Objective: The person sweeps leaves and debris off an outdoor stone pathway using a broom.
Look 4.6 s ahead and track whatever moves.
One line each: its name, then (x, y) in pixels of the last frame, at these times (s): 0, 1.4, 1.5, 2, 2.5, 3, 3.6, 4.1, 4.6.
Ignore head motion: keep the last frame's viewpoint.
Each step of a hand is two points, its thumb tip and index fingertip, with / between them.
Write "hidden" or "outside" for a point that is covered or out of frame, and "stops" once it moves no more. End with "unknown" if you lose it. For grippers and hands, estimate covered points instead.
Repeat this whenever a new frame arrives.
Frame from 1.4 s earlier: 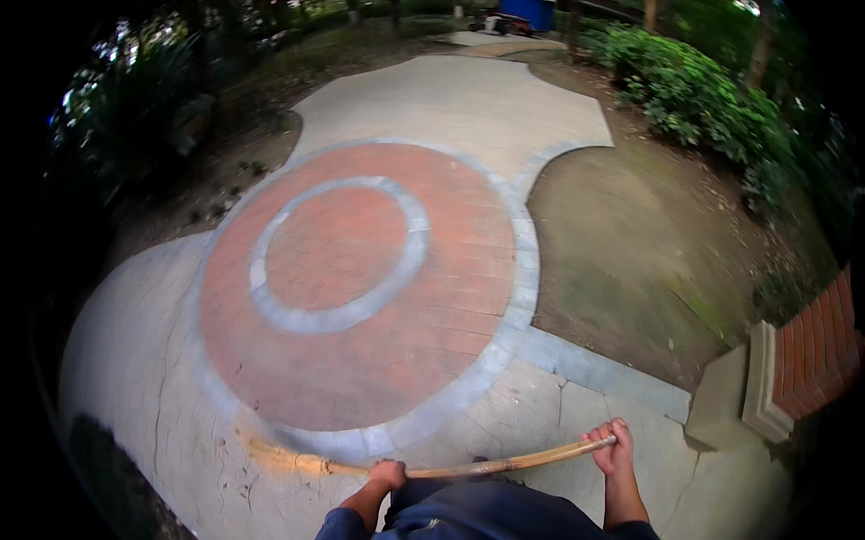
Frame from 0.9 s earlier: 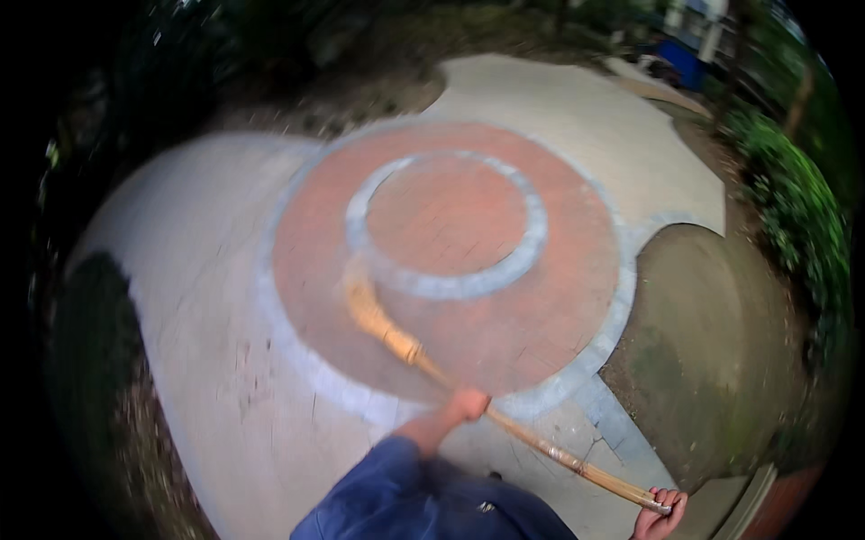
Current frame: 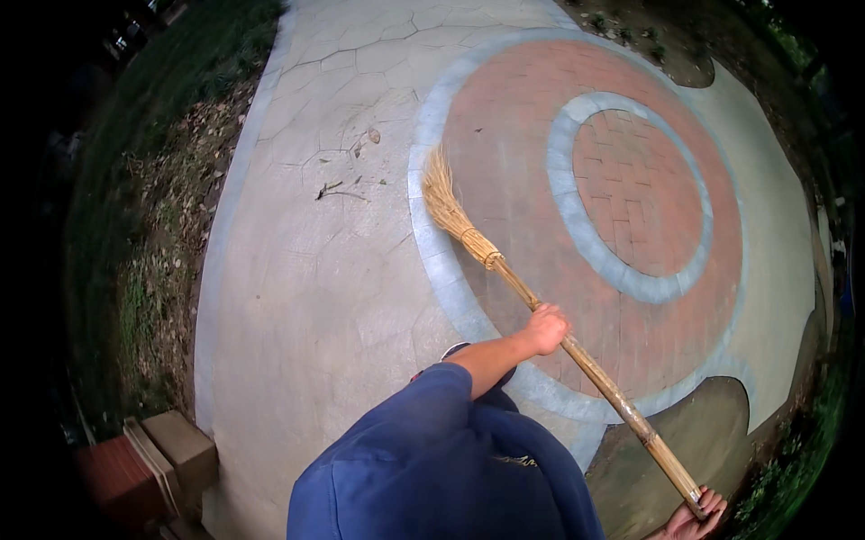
straw broom with bamboo handle: (532, 302) (560, 211) (557, 181) (575, 199) (555, 114) (537, 83) (512, 24) (532, 26) (468, 47)
pile of dry leaves and twigs: (347, 171) (347, 171) (347, 171) (369, 126) (316, 195) stops
left hand: (556, 338)/(559, 335) (583, 250)/(587, 248) (584, 219)/(587, 216) (553, 223)/(552, 221) (578, 145)/(579, 145) (528, 112)/(530, 113) (490, 57)/(493, 56) (523, 47)/(523, 47) (456, 92)/(453, 95)
right hand: (722, 510)/(707, 520) (794, 342)/(788, 352) (798, 312)/(794, 319) (760, 191)/(758, 198) (774, 181)/(772, 188) (722, 56)/(722, 65) outside/(653, 10) (674, 2)/(674, 9) outside

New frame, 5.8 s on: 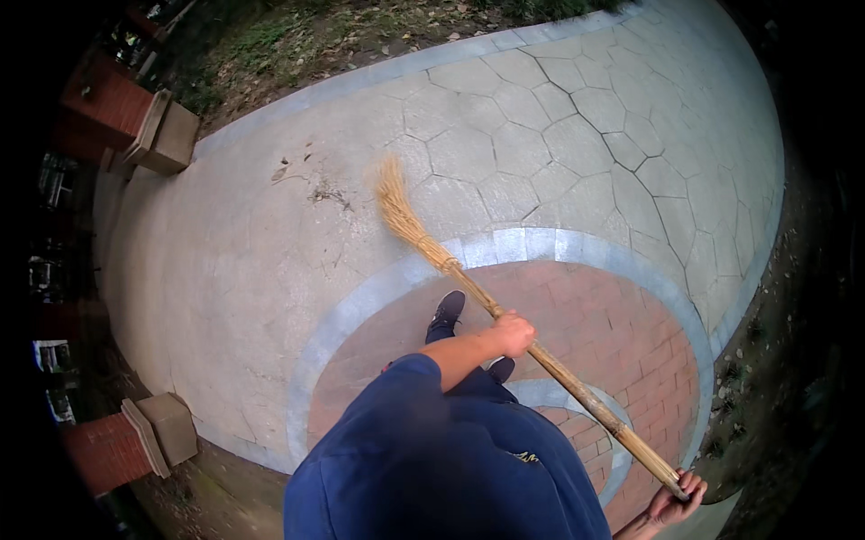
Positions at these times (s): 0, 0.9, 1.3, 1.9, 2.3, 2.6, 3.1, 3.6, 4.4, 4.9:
straw broom with bamboo handle: (496, 313) (528, 345) (454, 369) (482, 280) (377, 307) (393, 327) (398, 350) (405, 334) (411, 224) (471, 174)
pile of dry leaves and twigs: (312, 182) (312, 182) (312, 182) (312, 182) (210, 187) (193, 234) (258, 213) stops
left hand: (520, 346)/(520, 342) (555, 377)/(553, 375) (425, 353)/(426, 351) (511, 316)/(516, 315) (378, 304)/(382, 300) (392, 324)/(394, 322) (435, 368)/(437, 366) (437, 361)/(440, 358) (422, 230)/(430, 232) (498, 190)/(506, 192)
right hand: (703, 489)/(693, 493) (737, 489)/(726, 497) (634, 435)/(628, 437) (693, 482)/(682, 486) (554, 428)/(552, 428) (608, 425)/(597, 430) (656, 451)/(646, 463) (640, 490)/(632, 494) (594, 485)/(575, 476) outside/(574, 520)

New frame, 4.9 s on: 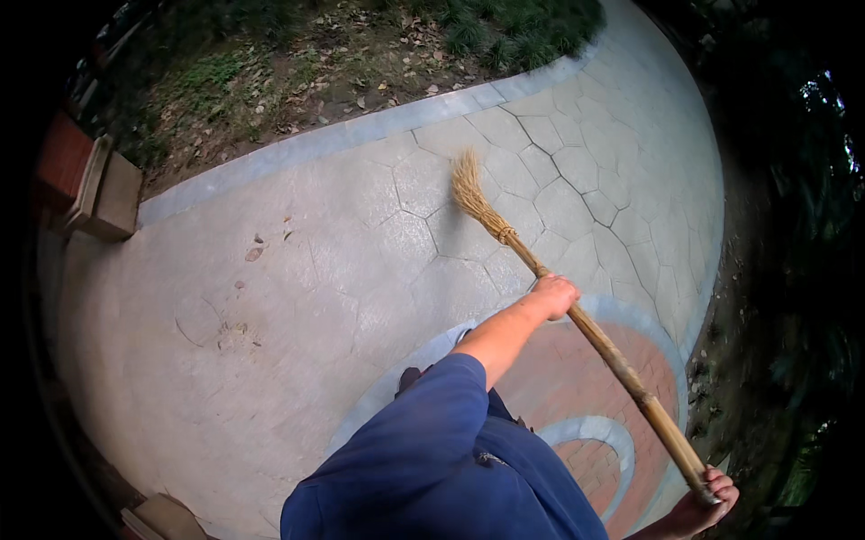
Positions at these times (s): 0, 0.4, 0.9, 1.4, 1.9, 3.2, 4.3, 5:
straw broom with bamboo handle: (576, 315) (548, 333) (532, 217) (450, 243) (405, 181) (352, 158) (394, 176) (306, 185)
left hand: (562, 303)/(568, 304) (527, 341)/(530, 336) (516, 231)/(521, 228) (502, 253)/(502, 248) (405, 209)/(408, 205) (352, 187)/(354, 183) (438, 173)/(437, 171) (350, 172)/(351, 172)
right hand: (726, 501)/(718, 494) (768, 353)/(759, 359) (757, 266)/(753, 271) (756, 198)/(753, 200) (666, 90)/(661, 94) (528, 33)/(531, 39) (609, 35)/(611, 39) outside

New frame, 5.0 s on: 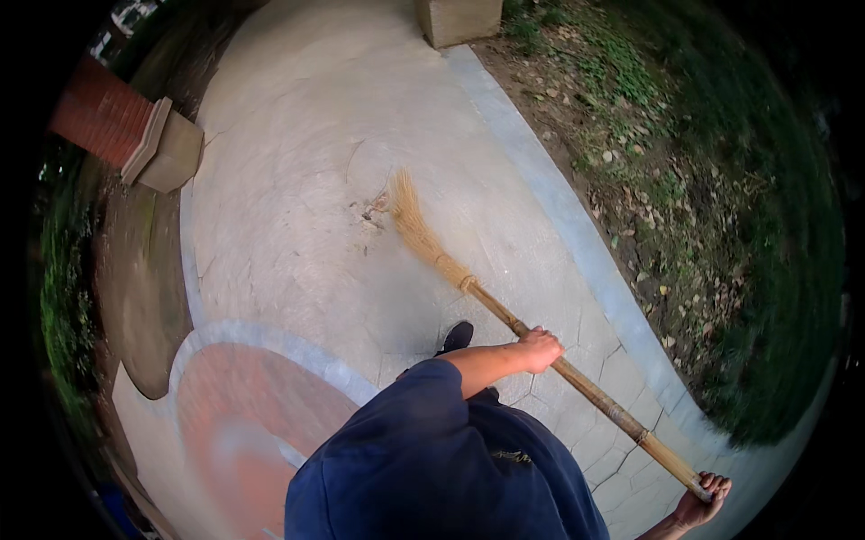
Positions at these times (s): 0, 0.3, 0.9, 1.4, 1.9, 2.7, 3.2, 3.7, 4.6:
straw broom with bamboo handle: (520, 329) (525, 287) (504, 171) (565, 121) (420, 34) (475, 15) (460, 26) outside (457, 8)
left hand: (546, 359)/(548, 358) (559, 323)/(564, 321) (483, 191)/(485, 186) (553, 141)/(553, 139) (411, 63)/(414, 62) (481, 37)/(478, 37) (493, 14)/(492, 12) (417, 13)/(418, 13) (460, 26)/(462, 29)
right hand: (721, 492)/(720, 490) (772, 442)/(764, 452) (706, 211)/(705, 210) (764, 146)/(760, 146) (489, 2)/outside outside outside outside outside

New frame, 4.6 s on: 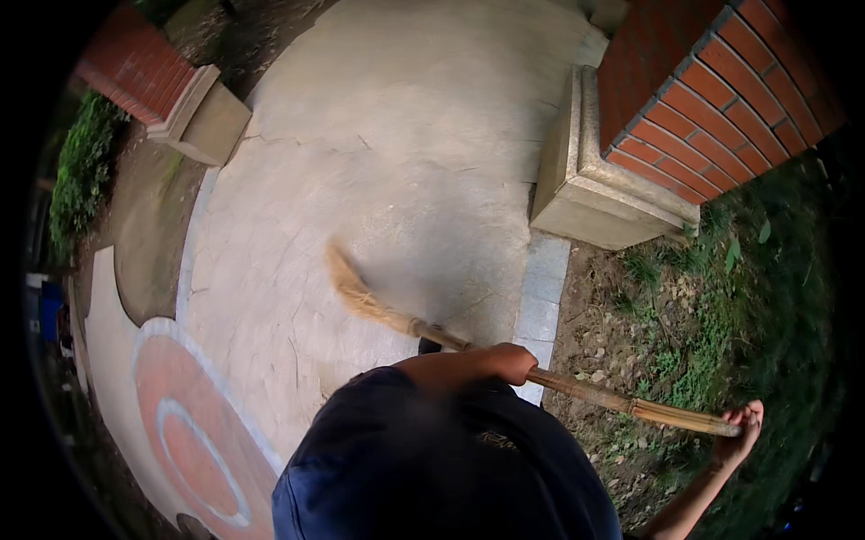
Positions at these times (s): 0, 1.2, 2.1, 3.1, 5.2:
straw broom with bamboo handle: (538, 377) (450, 290) (288, 290) (377, 214) (190, 241)
pile of dry leaves and twigs: (339, 400) (339, 400) (339, 400) (327, 405) (321, 412)
left hand: (527, 377)/(529, 374) (448, 289)/(448, 282) (315, 283)/(309, 280) (393, 228)/(391, 226) (214, 256)/(211, 259)
right hand: (758, 418)/(755, 405) (719, 279)/(712, 263) (328, 148)/(342, 127) (448, 4)/(442, 10) (96, 116)/(104, 108)

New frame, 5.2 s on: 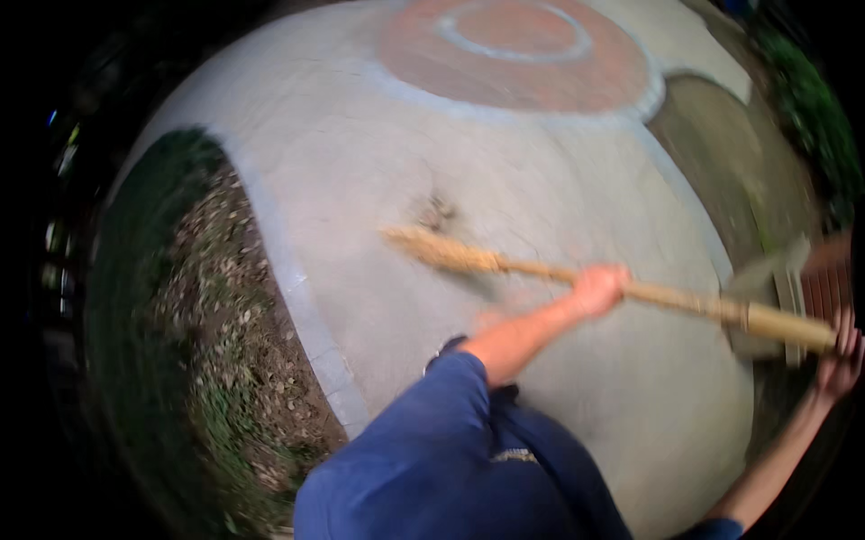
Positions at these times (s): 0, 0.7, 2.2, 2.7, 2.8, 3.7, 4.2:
straw broom with bamboo handle: (632, 290) (519, 281) (487, 299) (470, 304) (484, 319) (502, 354) (484, 315)
left hand: (613, 276)/(614, 270) (582, 287)/(579, 278) (520, 337)/(522, 334) (484, 342)/(487, 343) (495, 360)/(497, 361) (513, 388)/(516, 384) (471, 301)/(473, 301)

